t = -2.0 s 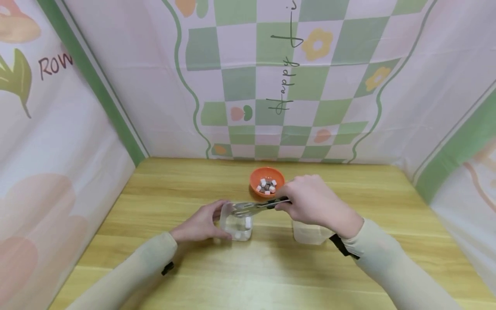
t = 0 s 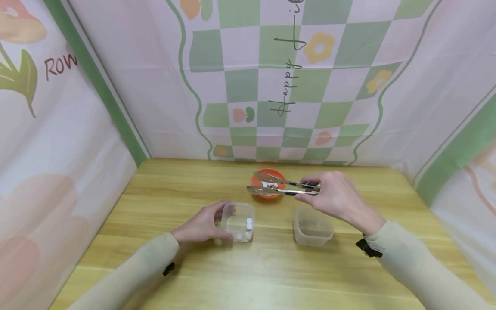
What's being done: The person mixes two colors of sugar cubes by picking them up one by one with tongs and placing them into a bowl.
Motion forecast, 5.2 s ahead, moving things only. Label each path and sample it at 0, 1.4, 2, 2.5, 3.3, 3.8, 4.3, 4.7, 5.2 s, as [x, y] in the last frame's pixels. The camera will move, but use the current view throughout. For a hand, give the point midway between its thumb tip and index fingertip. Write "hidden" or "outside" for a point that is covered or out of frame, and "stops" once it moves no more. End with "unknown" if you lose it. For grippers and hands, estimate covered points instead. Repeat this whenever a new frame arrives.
metal tongs with black grips: [284, 186] [267, 200] [268, 208] [266, 209] [265, 210] [260, 215] [253, 220] [253, 223] [259, 222]
right hand: [307, 192] [293, 206] [293, 209] [287, 212] [286, 212] [285, 214] [278, 216] [279, 219] [283, 221]

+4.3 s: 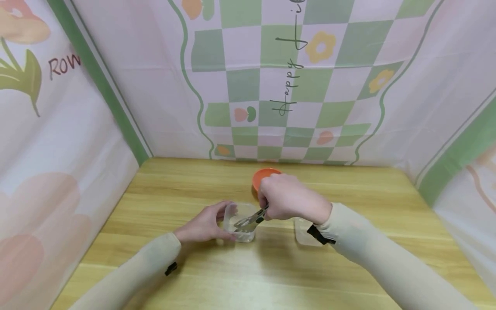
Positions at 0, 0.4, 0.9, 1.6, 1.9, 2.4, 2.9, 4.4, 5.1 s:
metal tongs with black grips: [254, 219] [254, 222] [260, 221] [275, 211] [288, 193] [294, 183] [293, 183] [250, 217] [245, 223]
right hand: [279, 215] [280, 218] [284, 221] [301, 213] [312, 196] [314, 189] [313, 188] [265, 205] [250, 200]

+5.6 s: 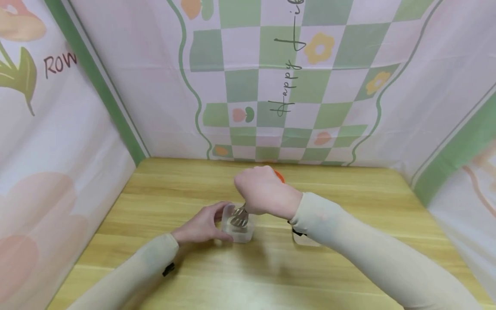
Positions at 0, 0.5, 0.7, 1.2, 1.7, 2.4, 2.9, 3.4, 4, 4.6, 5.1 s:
metal tongs with black grips: [243, 212] [250, 214] [250, 215] [254, 216] [259, 214] [272, 208] [292, 191] [293, 188] [270, 210] [256, 216] [243, 220]
right hand: [259, 199] [269, 205] [270, 207] [280, 208] [280, 214] [295, 211] [313, 198] [313, 193] [291, 216] [279, 220] [262, 215]

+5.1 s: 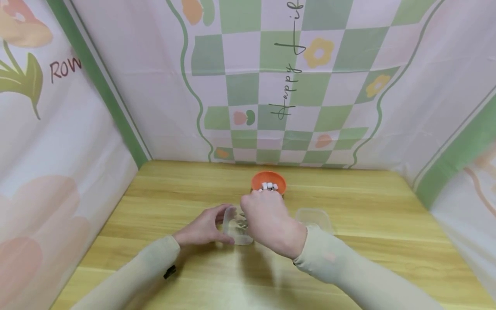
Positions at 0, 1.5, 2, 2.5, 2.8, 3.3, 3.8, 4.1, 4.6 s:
metal tongs with black grips: [244, 221] [256, 223] [258, 223] [265, 219] [273, 211] [291, 195] [297, 190] [295, 189] [285, 197]
right hand: [263, 217] [276, 227] [277, 226] [286, 224] [296, 216] [313, 202] [318, 195] [317, 194] [308, 200]

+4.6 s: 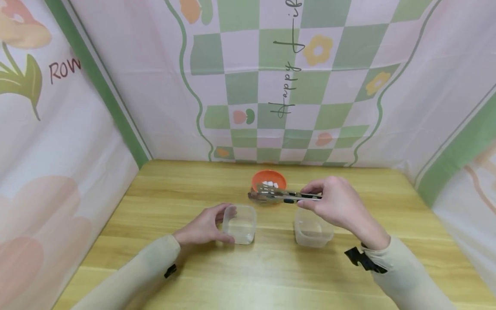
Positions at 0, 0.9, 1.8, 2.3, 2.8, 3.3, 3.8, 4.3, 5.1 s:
metal tongs with black grips: [285, 196] [265, 212] [244, 221] [244, 223] [245, 224] [253, 221] [256, 221] [255, 225] [263, 219]
right hand: [307, 199] [290, 213] [246, 202] [247, 206] [262, 212] [279, 219] [280, 222] [278, 226] [284, 222]

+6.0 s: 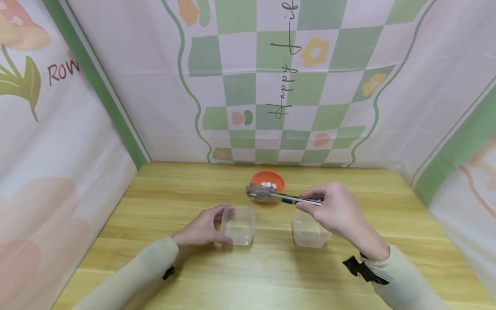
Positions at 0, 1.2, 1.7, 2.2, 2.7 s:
metal tongs with black grips: [284, 197] [316, 185] [358, 208] [362, 219] [363, 225]
right hand: [307, 204] [336, 193] [379, 218] [381, 230] [383, 235]

